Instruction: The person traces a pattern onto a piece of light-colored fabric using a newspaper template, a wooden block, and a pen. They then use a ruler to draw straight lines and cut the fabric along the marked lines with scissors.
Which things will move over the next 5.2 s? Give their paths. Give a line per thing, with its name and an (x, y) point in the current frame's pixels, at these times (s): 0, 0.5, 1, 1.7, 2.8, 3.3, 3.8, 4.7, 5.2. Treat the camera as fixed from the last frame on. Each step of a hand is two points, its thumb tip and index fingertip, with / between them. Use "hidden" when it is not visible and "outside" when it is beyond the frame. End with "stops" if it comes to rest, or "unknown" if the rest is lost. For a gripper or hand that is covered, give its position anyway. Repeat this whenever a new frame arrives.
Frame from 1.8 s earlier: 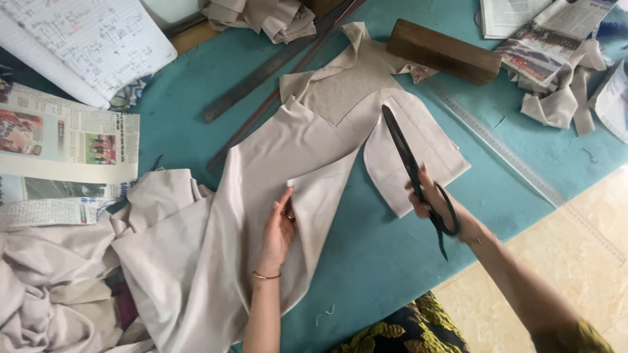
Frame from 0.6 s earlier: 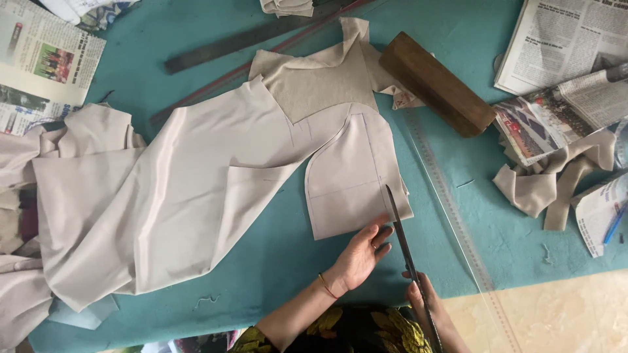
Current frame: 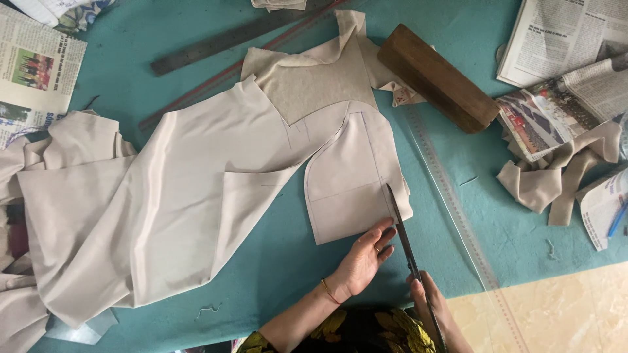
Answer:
large black tailor's scissors: (409, 255) (405, 237) (404, 229) (399, 208) (391, 174) (396, 176) (444, 128) (437, 94) (436, 92)
left hand: (378, 232)/(390, 220) (374, 231)/(389, 220) (372, 231)/(388, 222) (371, 231)/(389, 224) (370, 231)/(388, 225) (372, 232)/(388, 225) (391, 196)/(383, 173) (377, 161)/(355, 128) (377, 162)/(355, 129)
right hand: (415, 280)/(405, 284) (406, 257)/(399, 261) (407, 247)/(399, 260) (400, 218)/(400, 238) (392, 184)/(388, 203) (401, 182)/(401, 205) (474, 140)/(461, 136) (463, 101)/(440, 94) (461, 104)/(440, 90)

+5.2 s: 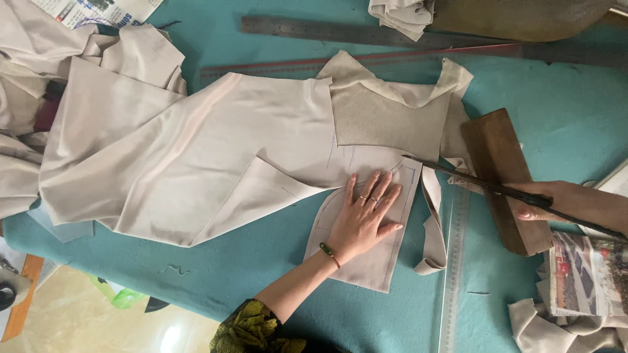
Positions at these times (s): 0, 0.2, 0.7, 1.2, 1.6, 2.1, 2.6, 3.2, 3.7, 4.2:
large black tailor's scissors: (498, 189) (501, 188) (503, 189) (501, 194) (507, 269) outside outside (469, 343) outside outside
small curved fabric pattern piece: (367, 229) (367, 229) (364, 232) (364, 232) (365, 223) (363, 223) (363, 231) (341, 288) (336, 288) (334, 292)
left hand: (403, 227)/(400, 186) (404, 226)/(401, 185) (377, 160)/(378, 141) (373, 154)/(376, 138) (355, 260)/(359, 236) (343, 278)/(366, 275) (359, 291)/(371, 290) (290, 304)/(284, 286) (282, 289)/(275, 279) (282, 295)/(279, 288)
right hand: (516, 215)/(502, 187) (515, 213)/(501, 183) (522, 212)/(504, 185) (523, 214)/(503, 191) (515, 308)/(512, 293) outside outside/(467, 352) outside/(489, 336) (406, 351)/(437, 333) (305, 325)/(319, 301)

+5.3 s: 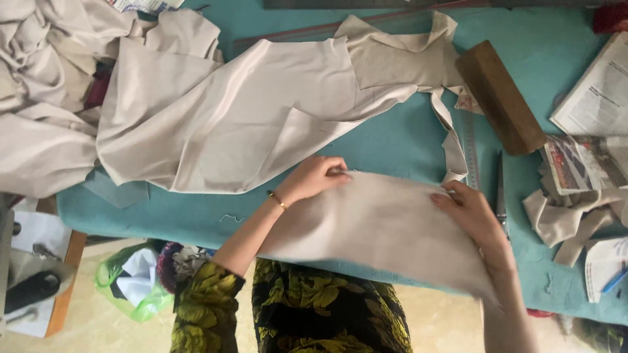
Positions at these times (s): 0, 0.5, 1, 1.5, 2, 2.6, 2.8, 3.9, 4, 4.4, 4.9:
large black tailor's scissors: (501, 211) (501, 211) (501, 211) (501, 211) (502, 227) (572, 275) (512, 267) (466, 265) (467, 265) (471, 265) (467, 246)
small curved fabric pattern piece: (383, 224) (355, 210) (357, 208) (339, 208) (339, 206) (338, 203) stops
large light beige fabric: (245, 110) (237, 95) (244, 102) stops
left hand: (347, 182)/(345, 174) (272, 140)/(269, 125) (284, 201)/(275, 202) (245, 194)/(238, 197) (421, 258)/(420, 223) (449, 260)/(442, 244) (455, 252)/(447, 249) (448, 254)/(448, 254) stops
right hand: (434, 205)/(439, 193) (440, 227)/(455, 207) (448, 240)/(454, 227) (434, 247)/(444, 230) (490, 274)/(508, 252) (531, 306)/(528, 277) (530, 300)/(491, 295) (476, 291)/(454, 266) (477, 288)/(452, 265) (484, 289)/(458, 264) (476, 266)/(454, 241)

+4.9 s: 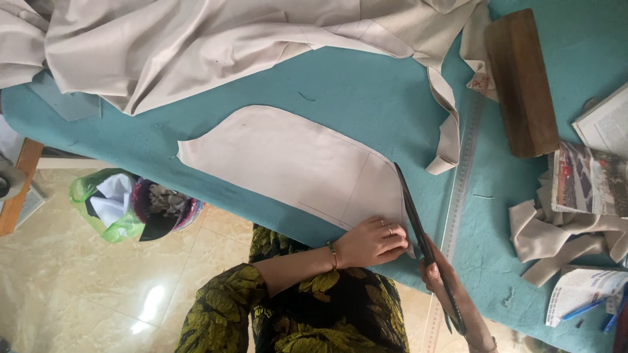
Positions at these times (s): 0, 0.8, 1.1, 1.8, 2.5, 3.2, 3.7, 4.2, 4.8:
large black tailor's scissors: (424, 243) (435, 232) (437, 228) (438, 215) (438, 205) (470, 206) (500, 235) (495, 232) (438, 309)
small curved fabric pattern piece: (299, 165) (297, 164) (296, 165) (295, 165) (296, 166) (301, 166) (305, 168) (313, 170) (310, 171)
left hand: (405, 248)/(404, 246) (405, 250)/(404, 247) (404, 249)/(404, 248) (403, 249)/(403, 249) (404, 250)/(403, 248) (405, 259)/(408, 247) (395, 276)/(412, 259) (410, 273)/(411, 255) (401, 256)/(402, 252)
right hand: (430, 265)/(418, 234) (441, 258)/(429, 225) (446, 251)/(433, 221) (445, 237)/(435, 207) (443, 228)/(434, 193) (458, 224)/(473, 195) (474, 261)/(512, 236) (470, 257)/(505, 251) (438, 348)/(415, 300)

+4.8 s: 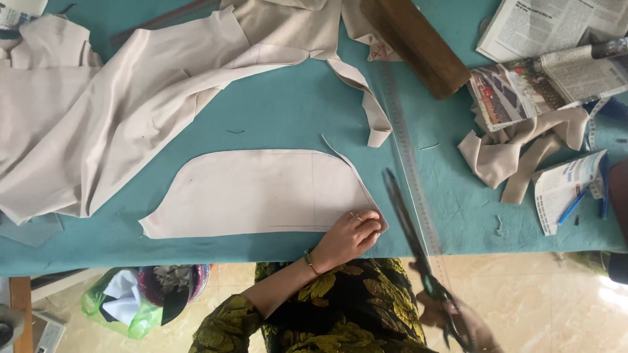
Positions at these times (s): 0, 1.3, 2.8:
large black tailor's scissors: (424, 265) (405, 245) (405, 245)
right hand: (444, 301)/(411, 266) (424, 281)/(409, 250) (421, 280)/(410, 252)

